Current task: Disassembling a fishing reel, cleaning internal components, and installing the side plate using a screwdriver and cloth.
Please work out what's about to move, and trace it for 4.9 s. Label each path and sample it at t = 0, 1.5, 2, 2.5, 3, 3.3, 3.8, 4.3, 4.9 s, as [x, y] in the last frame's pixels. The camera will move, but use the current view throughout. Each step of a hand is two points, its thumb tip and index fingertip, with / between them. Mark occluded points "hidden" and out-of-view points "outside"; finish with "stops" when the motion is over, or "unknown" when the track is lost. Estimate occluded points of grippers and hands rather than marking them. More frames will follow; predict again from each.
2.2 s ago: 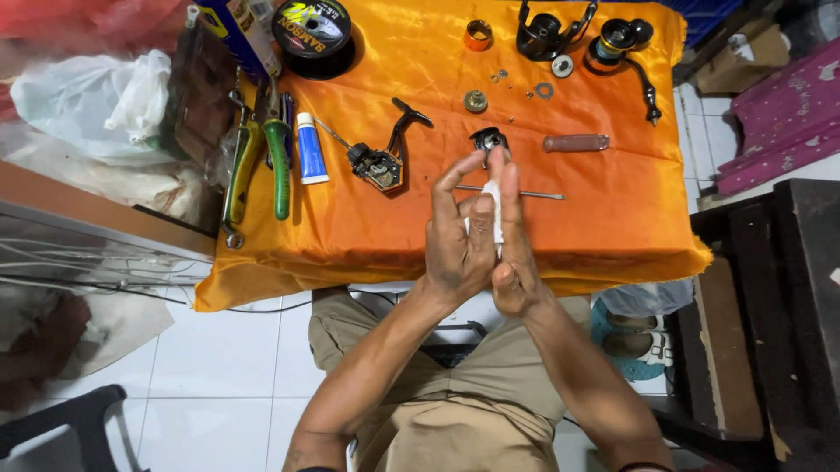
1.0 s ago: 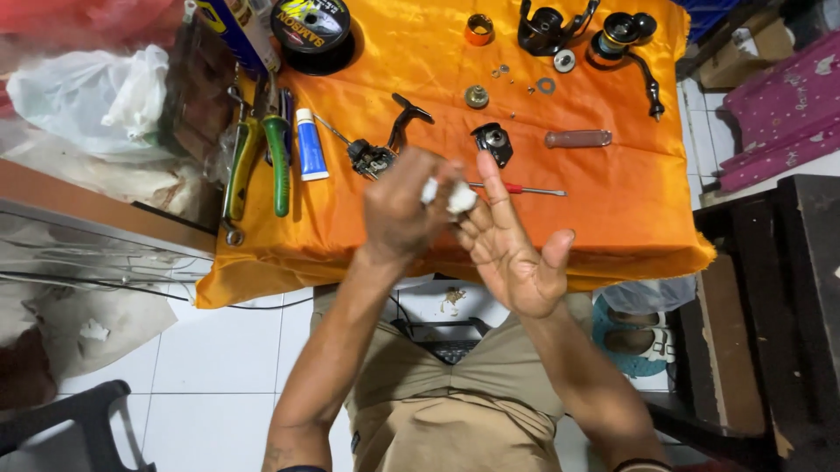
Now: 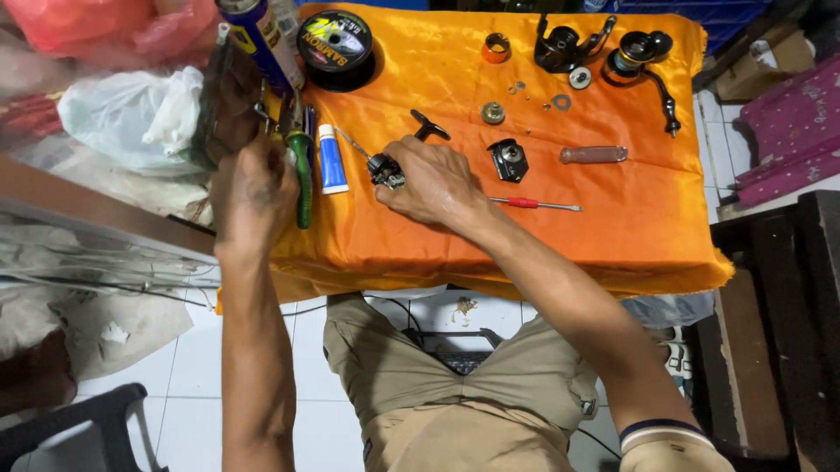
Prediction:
black fishing reel body with shaft: [386, 170] [513, 44] [498, 58] [493, 58] [493, 69] [483, 75] [486, 87] [491, 103] [501, 90]
left hand: [285, 164]/[284, 162] [478, 72]/[503, 28] [470, 90]/[498, 35] [448, 68]/[499, 47] [453, 75]/[501, 66] [451, 69]/[498, 69] [459, 75]/[504, 90] [474, 95]/[515, 97] [486, 101]/[513, 82]
right hand: [373, 190]/[387, 153] [489, 83]/[509, 48] [504, 79]/[506, 48] [515, 80]/[519, 51] [520, 72]/[528, 38] [527, 70]/[538, 39] [551, 52]/[537, 41] [523, 75]/[513, 69] [531, 64]/[524, 58]

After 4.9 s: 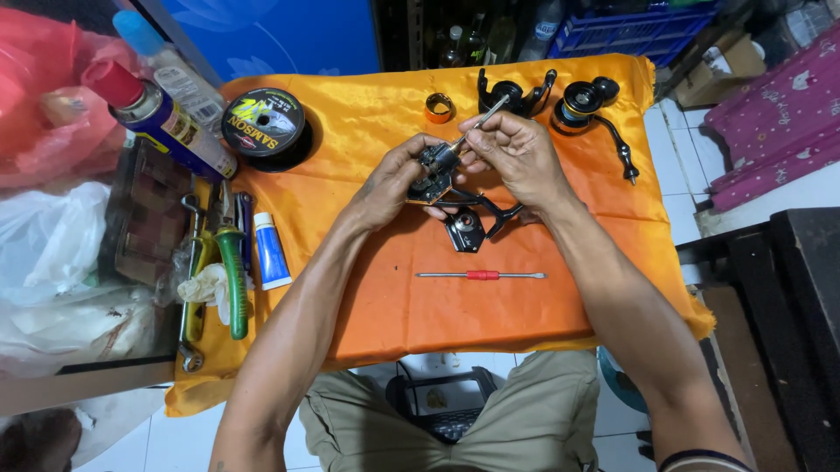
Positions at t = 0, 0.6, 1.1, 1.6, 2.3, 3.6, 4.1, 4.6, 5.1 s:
right hand: [470, 133]/[463, 125] [465, 142]/[461, 135] [465, 141]/[463, 137] [466, 142]/[461, 136] [475, 136]/[467, 130] [470, 153]/[477, 122] [465, 154]/[478, 125] [476, 143]/[473, 129] [474, 140]/[471, 131]

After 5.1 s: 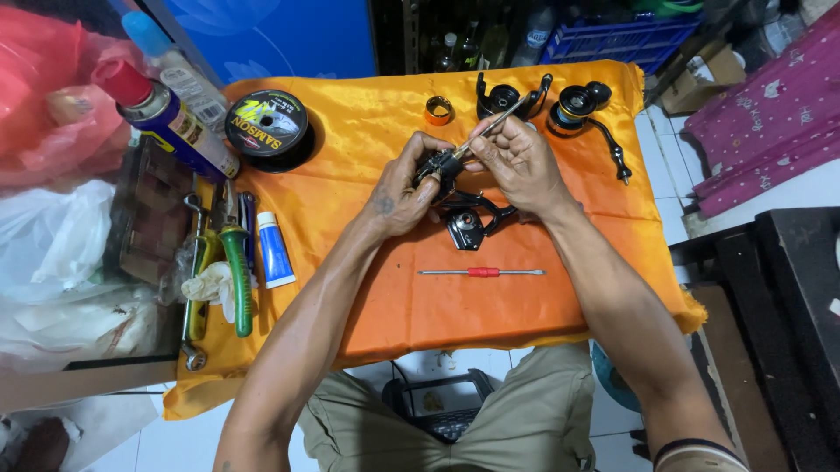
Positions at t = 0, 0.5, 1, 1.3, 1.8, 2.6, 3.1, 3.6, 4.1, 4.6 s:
left hand: [437, 177]/[450, 148] [438, 174]/[450, 144] [464, 177]/[461, 144] [461, 177]/[461, 148] [467, 186]/[445, 131] [475, 184]/[469, 131] [457, 168]/[458, 115] [432, 155]/[454, 141] [430, 170]/[446, 156] [415, 162]/[436, 143]
right hand: [473, 139]/[469, 131] [464, 152]/[461, 139] [458, 156]/[454, 147] [465, 157]/[459, 146] [469, 156]/[463, 148] [469, 154]/[464, 140] [467, 147]/[464, 132] [465, 157]/[460, 136] [450, 166]/[450, 141] [447, 177]/[463, 157]

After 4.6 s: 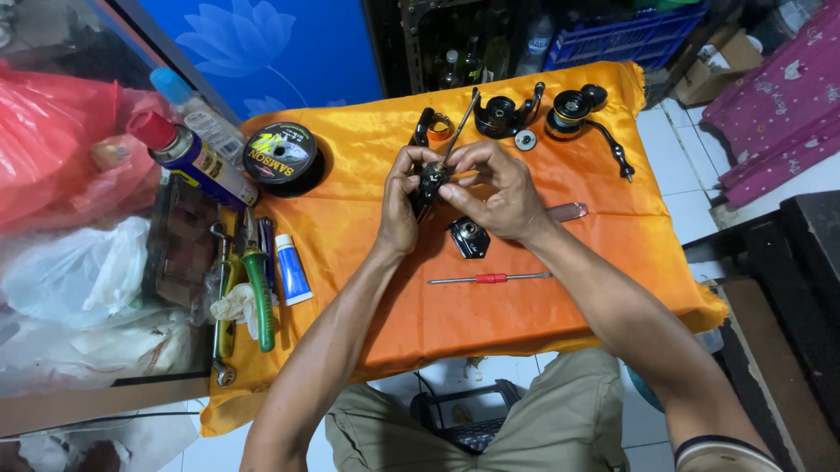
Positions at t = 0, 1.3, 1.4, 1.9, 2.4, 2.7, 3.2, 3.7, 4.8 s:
black fishing reel body with shaft: [428, 185] [415, 180] [416, 178] [422, 184] [423, 189] [427, 195] [431, 197] stops
left hand: [414, 176]/[433, 157] [399, 176]/[412, 151] [398, 179]/[407, 146] [458, 200]/[432, 157] [457, 207]/[436, 176] [458, 210]/[440, 184] [458, 201]/[443, 187] [456, 210]/[446, 192] [456, 209]/[444, 196]
right hand: [443, 187]/[457, 168] [434, 188]/[441, 163] [437, 188]/[455, 150] [438, 199]/[451, 149] [438, 190]/[438, 179] [443, 197]/[458, 194] [440, 194]/[460, 202] [440, 195]/[459, 209] [458, 204]/[464, 197]

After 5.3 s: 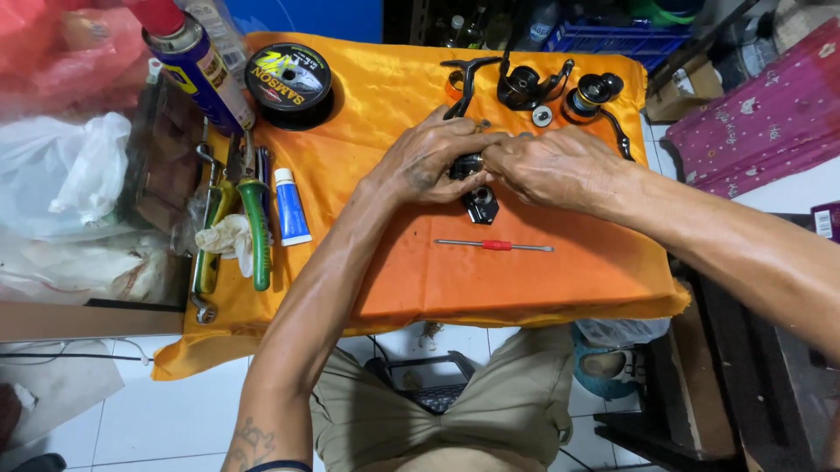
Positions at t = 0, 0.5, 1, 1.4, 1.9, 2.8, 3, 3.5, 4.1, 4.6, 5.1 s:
black fishing reel body with shaft: [466, 165] [473, 166] [470, 164] [464, 163] [469, 161] [468, 160] [460, 144] [441, 123] [452, 123] [453, 128] [445, 122]
left hand: [491, 176]/[501, 143] [495, 175]/[513, 139] [496, 182]/[490, 150] [491, 184]/[477, 154] [488, 169]/[489, 152] [494, 179]/[489, 154] [483, 165]/[479, 137] [458, 146]/[465, 106] [465, 152]/[464, 110] [468, 153]/[463, 114] [447, 143]/[461, 101]
right hand: [504, 168]/[502, 162] [507, 168]/[502, 166] [513, 165]/[510, 158] [505, 170]/[509, 174] [496, 162]/[516, 162] [503, 150]/[522, 143] [474, 125]/[505, 95] [456, 132]/[450, 114] [466, 138]/[458, 129] [472, 140]/[464, 133] [454, 137]/[468, 111]

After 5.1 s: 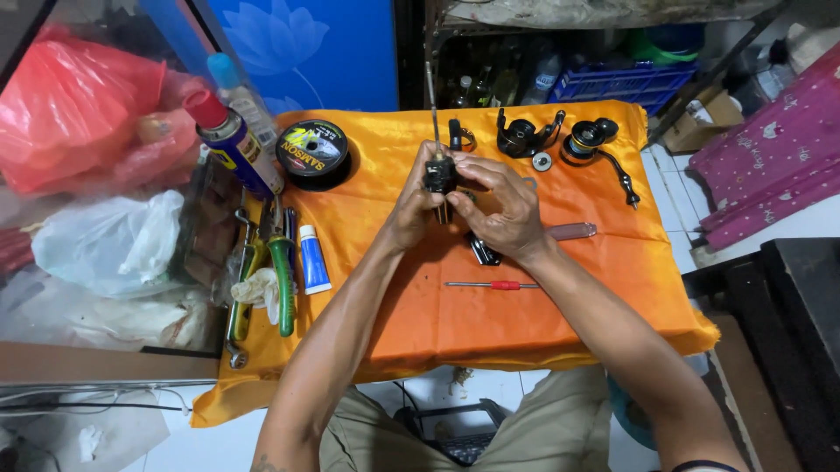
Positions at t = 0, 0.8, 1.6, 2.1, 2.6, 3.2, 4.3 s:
black fishing reel body with shaft: [441, 178] [443, 195] [434, 197] [430, 192] [428, 192] [425, 190] [396, 181]
left hand: [444, 196]/[455, 159] [422, 170]/[448, 179] [411, 161]/[431, 163] [415, 143]/[429, 147] [408, 147]/[428, 149] [390, 156]/[436, 151] [333, 159]/[389, 147]
right hand: [449, 191]/[458, 169] [449, 196]/[498, 138] [462, 181]/[510, 128] [478, 169]/[508, 128] [491, 181]/[511, 142] [490, 178]/[498, 152] [434, 240]/[435, 236]

